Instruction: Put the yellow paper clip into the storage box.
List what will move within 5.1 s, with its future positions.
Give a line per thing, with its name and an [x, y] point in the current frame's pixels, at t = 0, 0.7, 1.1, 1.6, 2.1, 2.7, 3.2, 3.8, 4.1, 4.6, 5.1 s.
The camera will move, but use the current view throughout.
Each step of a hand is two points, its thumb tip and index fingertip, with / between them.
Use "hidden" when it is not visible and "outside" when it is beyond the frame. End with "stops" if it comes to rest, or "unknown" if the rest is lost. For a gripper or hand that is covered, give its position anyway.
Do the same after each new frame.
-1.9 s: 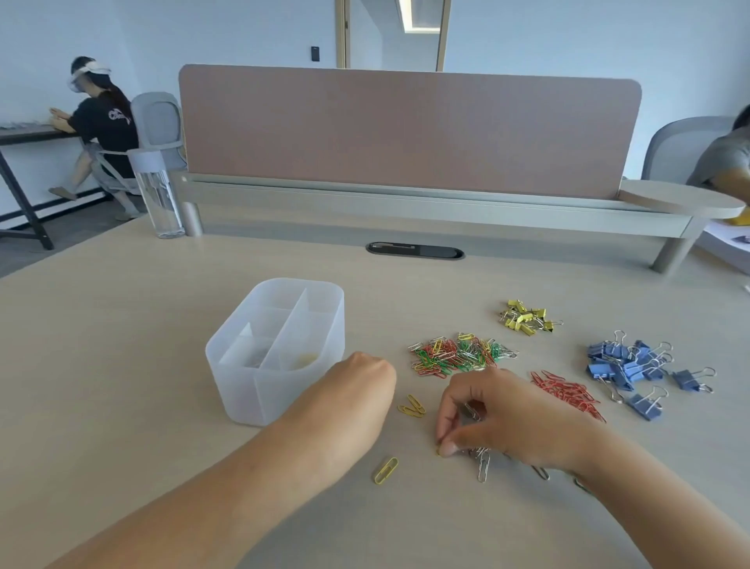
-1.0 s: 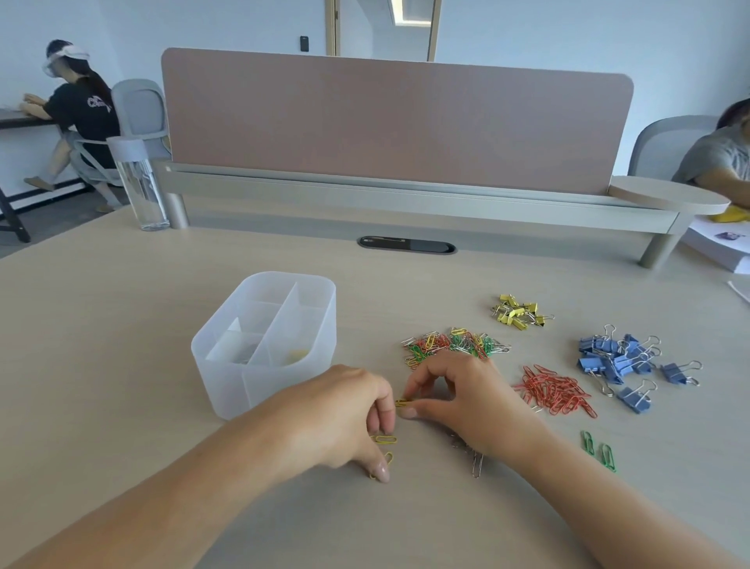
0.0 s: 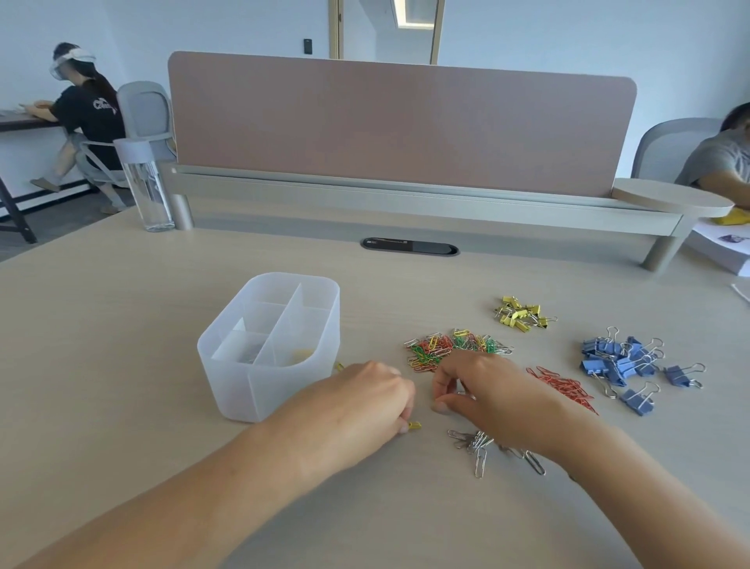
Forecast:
small bunch of yellow paper clips: [414, 426] [378, 323] [299, 300] [301, 320] hidden hidden hidden hidden hidden hidden hidden
yellow paper clip: [340, 367] [340, 367] [340, 367] [338, 366] [346, 360] [351, 335] [358, 332] [311, 268] hidden hidden hidden
bunch of silver paper clips: hidden [477, 405] [477, 405] [477, 405] [477, 405] [477, 405] [477, 405] [477, 405] [477, 405] [477, 405] [491, 416]
left hand: [411, 413]/[406, 412] [368, 328]/[363, 332] [301, 305]/[293, 306] [301, 317]/[295, 325] [280, 292]/[297, 305] [252, 280]/[235, 273] [233, 289]/[244, 277] [237, 288]/[246, 275] [277, 271]/[280, 253] [463, 370]/[472, 366] [477, 390]/[513, 377]
right hand: [431, 398]/[436, 398] [408, 326]/[416, 334] [308, 294]/[310, 300] [338, 356]/[343, 353] [361, 357]/[360, 356] [353, 326]/[371, 320] [370, 330]/[371, 328] [325, 268]/[327, 271] [324, 280]/[312, 282] [509, 402]/[499, 394] [544, 434]/[535, 420]

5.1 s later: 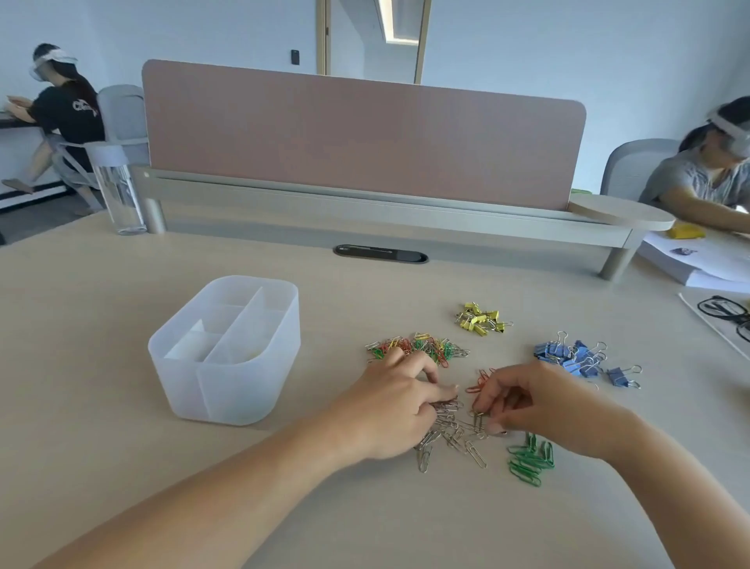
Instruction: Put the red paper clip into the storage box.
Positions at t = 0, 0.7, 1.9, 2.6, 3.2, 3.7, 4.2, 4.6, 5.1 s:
bunch of silver paper clips: [444, 417] [419, 417] [415, 427] [419, 405] [415, 407] [415, 403] [405, 390] [332, 350] [237, 299]
bunch of silver paper clips: [471, 433] [441, 443] [436, 430] [434, 403] [440, 406] [445, 398] [437, 383] [422, 369] [385, 328]
left hand: [428, 391]/[463, 379] [384, 393]/[422, 389] [432, 490]/[421, 414] [419, 399]/[421, 400] [404, 394]/[413, 389] [384, 393]/[393, 397] [375, 382]/[378, 388] [354, 348]/[363, 353] [210, 303]/[218, 304]
right hand: [488, 432]/[479, 418] [462, 448]/[458, 436] [428, 485]/[415, 402] [433, 413]/[431, 401] [439, 401]/[436, 400] [439, 393]/[434, 393] [433, 390]/[433, 388] [409, 367]/[410, 368] [371, 335]/[368, 334]

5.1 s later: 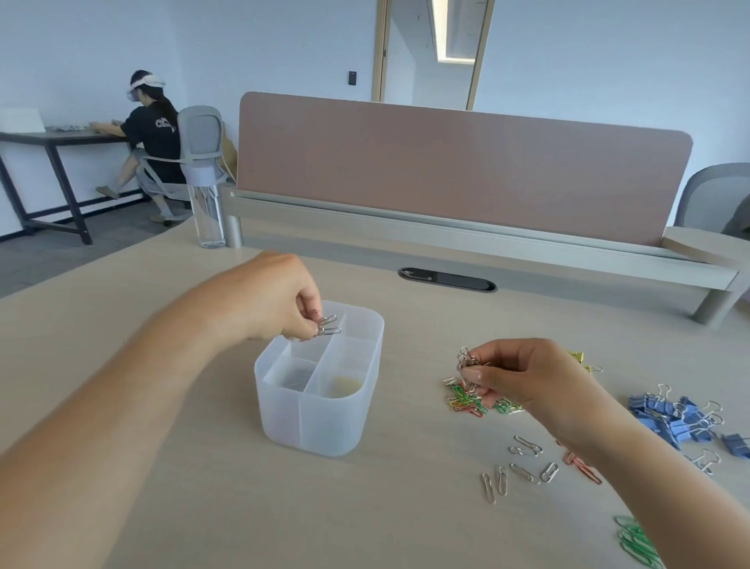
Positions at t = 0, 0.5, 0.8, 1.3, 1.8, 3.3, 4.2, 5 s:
bunch of silver paper clips: [327, 325] [314, 349] hidden hidden hidden hidden hidden hidden
bunch of silver paper clips: [468, 364] [444, 354] [406, 325] [302, 319] [303, 338] hidden hidden hidden
left hand: [306, 329]/[315, 332] [300, 350]/[307, 347] [305, 342]/[311, 345] [301, 320]/[299, 311] [300, 331]/[293, 332] [291, 343]/[297, 347] stops
right hand: [464, 375]/[461, 374] [441, 363]/[437, 359] [403, 332]/[399, 331] [294, 327]/[299, 325] [306, 328]/[299, 331] [340, 368]/[357, 379] [338, 344]/[357, 369] [358, 363]/[355, 372]

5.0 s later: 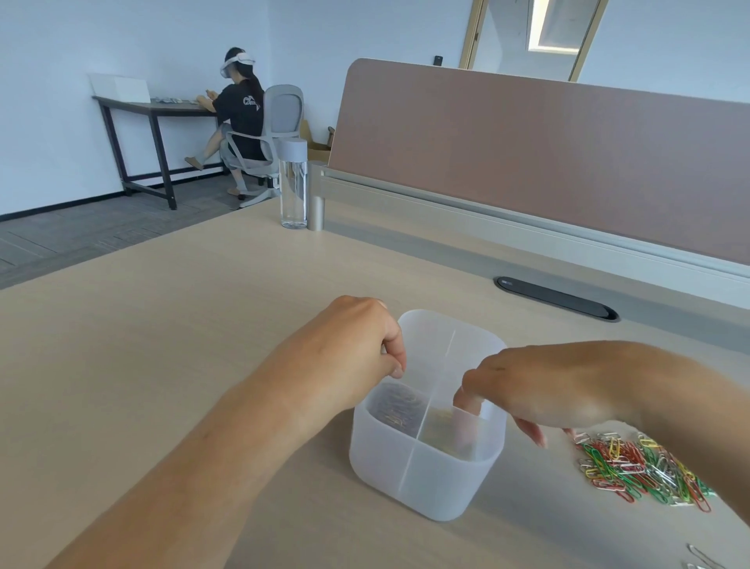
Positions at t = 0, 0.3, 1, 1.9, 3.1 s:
right hand: [478, 402]/[465, 409] [470, 386]/[474, 414] [455, 386]/[484, 418] [522, 411]/[476, 437] [441, 398]/[457, 381]

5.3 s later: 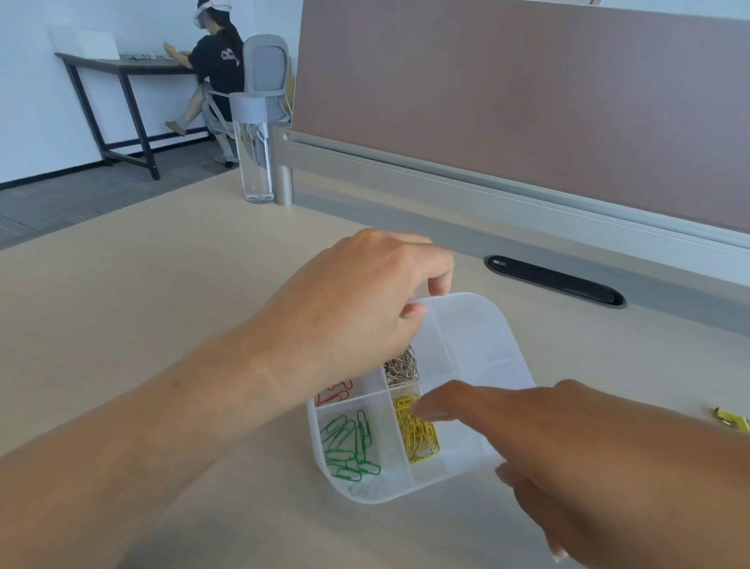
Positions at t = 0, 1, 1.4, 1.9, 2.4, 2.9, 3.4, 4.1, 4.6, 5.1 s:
translucent storage box: [416, 397] [421, 404] [419, 399] [414, 393] [405, 387] [409, 420] [419, 432] [430, 435] stops
left hand: [415, 299]/[441, 296] [428, 307]/[453, 307] [424, 303]/[449, 303] [423, 307]/[442, 302] [413, 296]/[430, 292] [401, 313]/[403, 308] [425, 317]/[418, 255] outside outside outside
right hand: [469, 467]/[412, 450] [447, 488]/[408, 456] [422, 495]/[388, 445] [409, 496]/[406, 443] [442, 457]/[434, 452] [416, 331]/[415, 339] [473, 349]/[439, 350] outside outside outside

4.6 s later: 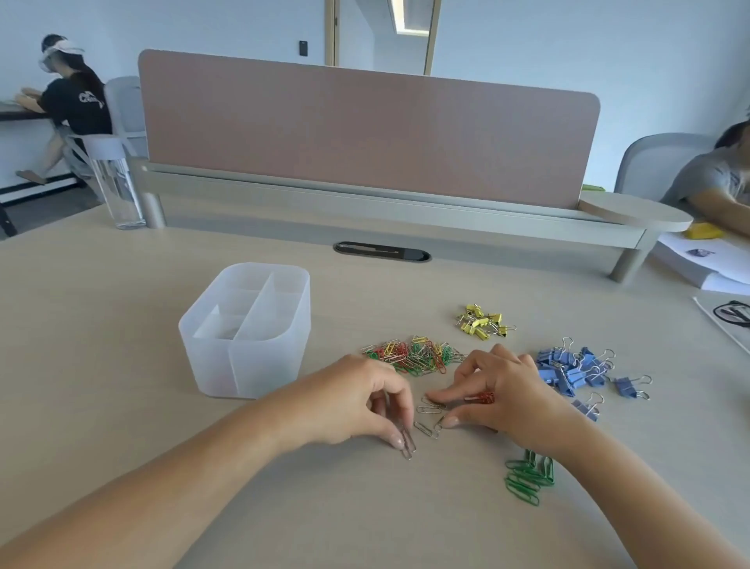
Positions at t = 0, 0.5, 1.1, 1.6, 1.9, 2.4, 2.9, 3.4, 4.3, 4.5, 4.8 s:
few silver paper clips: [405, 441] [424, 437] [424, 438] [428, 421] [432, 423] [413, 418] [405, 416] [398, 420] [239, 279] [234, 290] [243, 313]
few silver paper clips: [432, 424] [437, 451] [437, 451] [437, 451] [437, 451] [436, 452] [424, 453] [424, 429] [218, 252] [209, 281] [215, 302]
left hand: [408, 444]/[413, 426] [427, 435]/[431, 421] [425, 429]/[427, 429] [432, 424]/[430, 412] [434, 413]/[436, 410] [414, 404]/[414, 408] [390, 402]/[393, 409] [379, 409]/[383, 418] [218, 281]/[225, 284] [218, 293]/[224, 299] [234, 303]/[236, 306]
right hand: [439, 425]/[426, 401] [421, 417]/[421, 406] [429, 420]/[438, 417] [446, 428]/[449, 421] [443, 428]/[449, 424] [437, 440]/[436, 432] [424, 448]/[424, 438] [425, 414]/[417, 414] [244, 261]/[246, 265] [235, 284]/[232, 287] [257, 298]/[245, 303]

